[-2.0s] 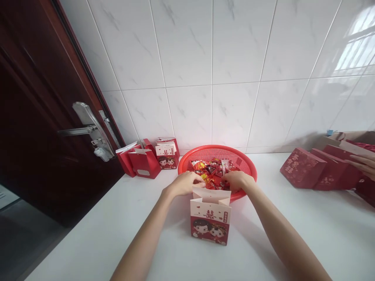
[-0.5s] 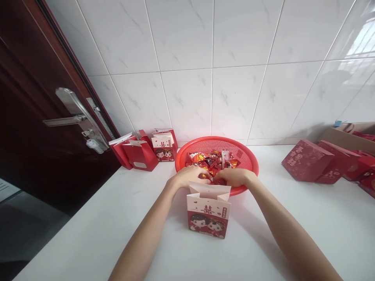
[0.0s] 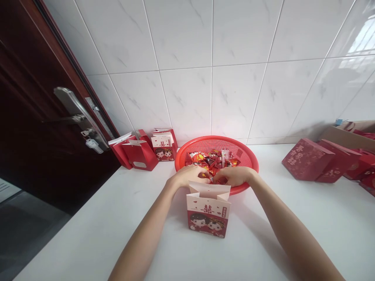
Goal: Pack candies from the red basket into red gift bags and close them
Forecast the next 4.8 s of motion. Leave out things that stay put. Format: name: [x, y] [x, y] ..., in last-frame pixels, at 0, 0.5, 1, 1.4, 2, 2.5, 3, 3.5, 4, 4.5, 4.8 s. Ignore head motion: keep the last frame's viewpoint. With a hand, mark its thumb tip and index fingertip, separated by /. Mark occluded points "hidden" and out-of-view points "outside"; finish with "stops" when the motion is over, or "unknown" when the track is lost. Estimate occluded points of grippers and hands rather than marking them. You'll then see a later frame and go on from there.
red and white candy packet: hidden [211, 163] [206, 162] [205, 160] [203, 160] stops
left hand: [209, 181]/[209, 182] [206, 158]/[209, 165] [207, 159]/[207, 162] [205, 155]/[206, 161] [205, 155]/[205, 160] [205, 155]/[204, 159] [205, 157]/[207, 158] [204, 157]/[205, 156] stops
right hand: [224, 189]/[215, 192] [216, 164]/[213, 160] [211, 161]/[212, 160] [211, 158]/[211, 161] [213, 155]/[210, 155] [210, 156]/[200, 150] [209, 157]/[198, 156] [221, 155]/[216, 150] [229, 187]/[224, 177] [225, 164]/[227, 163] [234, 191]/[231, 188]

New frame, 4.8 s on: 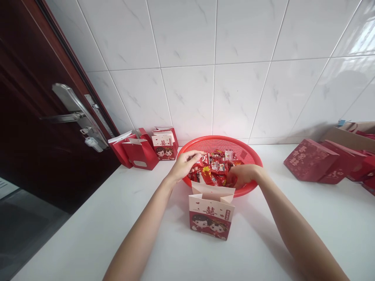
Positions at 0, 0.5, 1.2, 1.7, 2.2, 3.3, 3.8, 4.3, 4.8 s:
dark red candy with white label: hidden hidden [222, 167] [222, 166] [224, 180] hidden hidden hidden hidden
right hand: [236, 191]/[232, 188] [234, 195]/[226, 190] [227, 166]/[227, 169] [225, 166]/[227, 168] [226, 170]/[225, 172] [223, 155]/[225, 154] [225, 165]/[227, 164] [221, 161]/[228, 160] [215, 142]/[222, 144]

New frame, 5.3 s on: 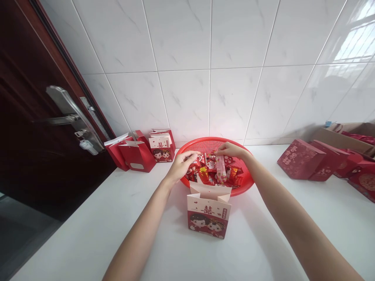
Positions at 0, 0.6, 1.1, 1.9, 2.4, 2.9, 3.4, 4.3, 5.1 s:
red and white candy packet: [199, 159] [196, 157] [190, 151] stops
long pink candy packet: [220, 166] [220, 155] [216, 162] [223, 173] [223, 173] hidden hidden hidden hidden
red candy packet with gold emblem: hidden hidden hidden hidden [210, 162] [211, 163] [206, 157] [204, 147] [202, 148]
left hand: [201, 154]/[201, 154] [198, 152]/[199, 152] [190, 147]/[190, 146] [191, 147]/[192, 148] [192, 148]/[192, 147] [193, 149]/[193, 148] [193, 148]/[194, 148] [193, 147]/[192, 147] [195, 149]/[191, 150]
right hand: [212, 157]/[225, 155] [213, 141]/[222, 148] [208, 148]/[220, 152] [203, 178]/[200, 167] [218, 156]/[217, 152] [213, 157]/[214, 155] [208, 160]/[211, 157] [203, 145]/[206, 143] [203, 144]/[203, 144]

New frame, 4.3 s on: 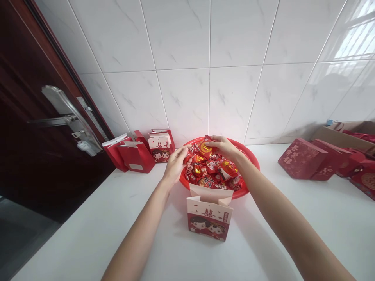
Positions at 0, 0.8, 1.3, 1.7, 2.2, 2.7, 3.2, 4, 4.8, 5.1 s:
red candy packet with gold emblem: [204, 148] [202, 148] [197, 143] [197, 144] [197, 145] [197, 145] [198, 145] [198, 146] stops
right hand: [203, 145]/[206, 143] [203, 144]/[203, 144] [203, 148]/[205, 151] [198, 186]/[192, 180] [205, 188]/[194, 184] [212, 176]/[206, 173] [215, 163]/[211, 159] [216, 162]/[211, 163] [205, 177]/[201, 173] [204, 171]/[202, 169]

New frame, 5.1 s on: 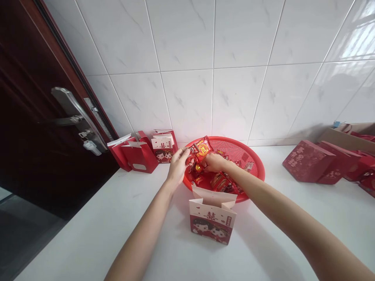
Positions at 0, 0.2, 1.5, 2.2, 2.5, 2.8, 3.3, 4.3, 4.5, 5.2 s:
red and white candy packet: [192, 155] [192, 153] [191, 153] [190, 153] [190, 153] [190, 153] [198, 155] [202, 164] [200, 162] [198, 161]
red candy packet with gold emblem: [202, 149] [201, 147] [201, 146] [200, 148] [201, 148] [202, 149] [210, 161] [220, 157] [222, 155] [213, 160]
left hand: [195, 148]/[190, 152] [194, 148]/[189, 152] [193, 147]/[189, 151] [192, 147]/[188, 151] [193, 147]/[188, 150] [192, 148]/[188, 149] [199, 153]/[198, 149] [203, 161]/[204, 158] [201, 157]/[201, 155] [204, 157]/[203, 153]
right hand: [207, 172]/[204, 170] [206, 168]/[207, 166] [210, 162]/[210, 160] [211, 170]/[214, 167] [213, 169]/[214, 167] [207, 156]/[199, 149] [209, 158]/[205, 151] [219, 154]/[218, 149] [221, 152]/[219, 147] [213, 153]/[210, 150]

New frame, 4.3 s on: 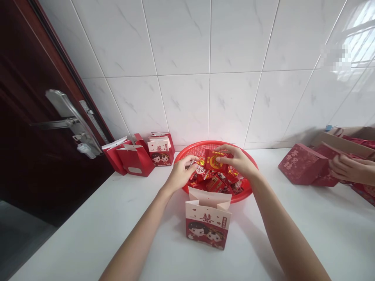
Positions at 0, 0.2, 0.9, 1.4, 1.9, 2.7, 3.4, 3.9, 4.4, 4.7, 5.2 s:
cartoon couple gift bag: [207, 222] [207, 222] [207, 222] [207, 222] [207, 222] [207, 222] [207, 222] [207, 226] [205, 227] [200, 228] [195, 227]
red and white candy packet: [198, 168] [196, 165] [194, 165] [192, 165] [189, 162] [188, 162] [180, 168] [174, 218] [175, 223] [171, 220] [165, 218]
red candy packet with gold emblem: [216, 161] [218, 159] [208, 164] [202, 157] [197, 152] [196, 152] [215, 154] [211, 191] [211, 199] [203, 200] [192, 204]
left hand: [199, 165]/[200, 162] [197, 160]/[197, 159] [200, 161]/[199, 156] [197, 156]/[193, 158] [193, 154]/[186, 157] [193, 154]/[187, 156] [185, 158]/[185, 151] [194, 200]/[177, 202] [187, 206]/[182, 211] [184, 207]/[183, 210] [179, 208]/[185, 212]
right hand: [215, 158]/[214, 152] [217, 156]/[215, 151] [209, 157]/[206, 153] [201, 142]/[197, 147] [214, 171]/[214, 167] [206, 162]/[212, 163] [217, 154]/[213, 146] [221, 188]/[207, 189] [221, 197]/[224, 211] [222, 200]/[221, 212] [204, 195]/[196, 199]

